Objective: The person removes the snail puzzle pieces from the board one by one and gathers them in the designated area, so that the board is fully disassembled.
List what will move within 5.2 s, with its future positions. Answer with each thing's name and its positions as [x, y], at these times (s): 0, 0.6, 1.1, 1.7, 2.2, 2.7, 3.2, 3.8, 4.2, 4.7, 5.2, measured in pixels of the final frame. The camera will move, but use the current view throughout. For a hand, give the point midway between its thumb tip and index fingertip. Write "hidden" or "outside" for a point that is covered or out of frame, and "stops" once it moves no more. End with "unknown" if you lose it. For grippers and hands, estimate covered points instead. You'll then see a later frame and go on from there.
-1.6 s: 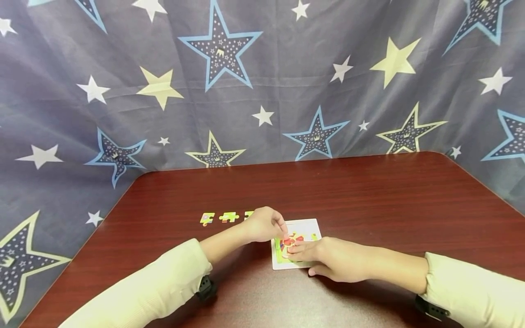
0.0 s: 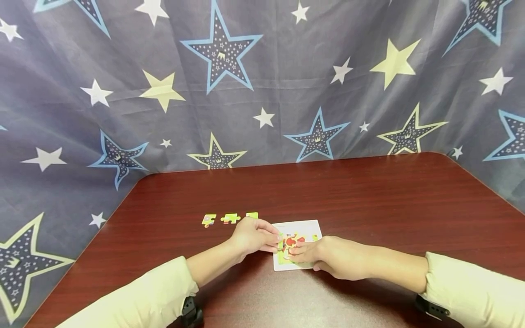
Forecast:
green and red edge puzzle piece: [286, 241] [265, 235] [234, 233] [204, 236] stops
left hand: [276, 237] [255, 230] [225, 229] [196, 233] [195, 235] [197, 234] [197, 233] [199, 227] [244, 217] [287, 231] [289, 235]

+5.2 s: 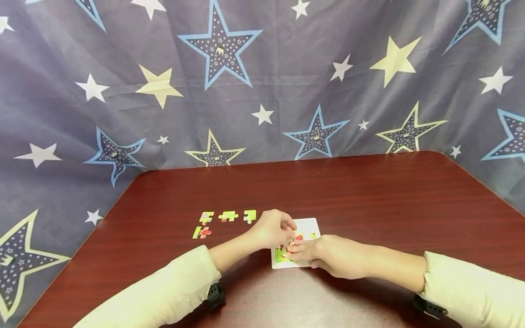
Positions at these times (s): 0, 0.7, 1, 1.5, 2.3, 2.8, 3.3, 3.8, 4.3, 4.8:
multicolored center puzzle piece: [297, 239] [297, 239] [297, 239] [297, 238] [297, 239] [297, 238] [295, 236] [279, 234] [249, 241] [226, 237]
left hand: [288, 233] [288, 235] [289, 235] [291, 235] [290, 235] [290, 235] [289, 233] [274, 228] [244, 234] [221, 230]

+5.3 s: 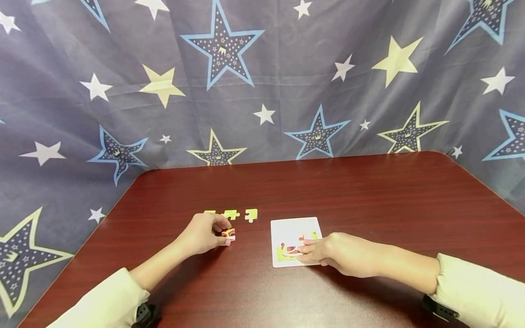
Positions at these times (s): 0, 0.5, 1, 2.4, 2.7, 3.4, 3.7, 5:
left hand: [225, 235] [224, 232] [224, 229] [299, 234] [300, 235] [299, 234] [303, 234] [303, 235]

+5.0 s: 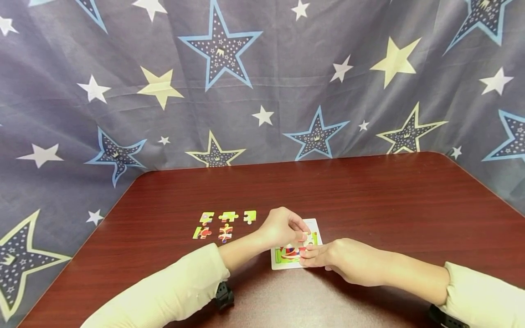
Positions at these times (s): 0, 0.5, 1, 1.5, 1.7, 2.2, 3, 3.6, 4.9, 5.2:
white and green edge puzzle piece: [310, 239] [310, 238] [310, 238] [298, 230] [286, 231] [253, 235] [249, 234] [248, 233] hidden [243, 232]
left hand: [302, 236] [302, 236] [301, 236] [290, 226] [278, 227] [246, 232] [243, 233] [243, 230] [274, 246] [280, 251]

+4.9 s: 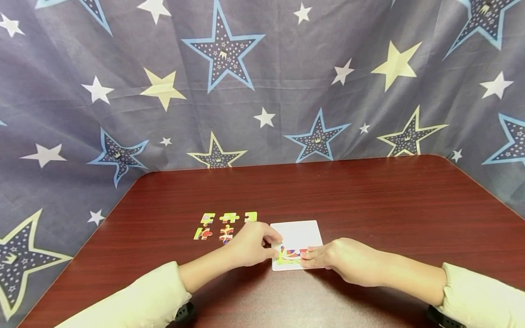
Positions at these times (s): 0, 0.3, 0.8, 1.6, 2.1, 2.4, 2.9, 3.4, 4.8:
green corner puzzle piece with snail head: [282, 256] [283, 256] [283, 256] [284, 255] [282, 255] [282, 255] [283, 256] [285, 256] [238, 241]
left hand: [275, 248] [281, 252] [280, 253] [279, 254] [280, 254] [279, 254] [279, 248] [281, 247] [234, 233]
right hand: [307, 264] [307, 263] [306, 263] [297, 258] [301, 257] [304, 257] [303, 256] [302, 256] [296, 258]

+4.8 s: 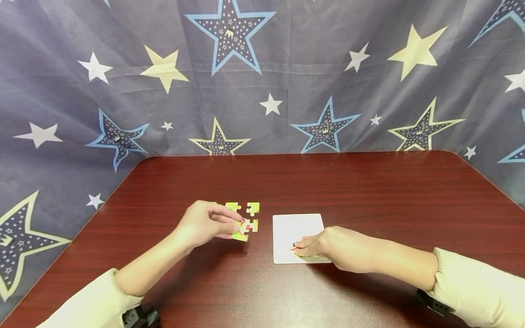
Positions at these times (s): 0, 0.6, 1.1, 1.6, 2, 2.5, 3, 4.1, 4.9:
green corner puzzle piece with snail head: [240, 232] [196, 243] stops
left hand: [235, 224] [192, 236] [191, 238] [189, 239] [189, 236] [234, 225] [281, 242] [283, 247] [288, 249]

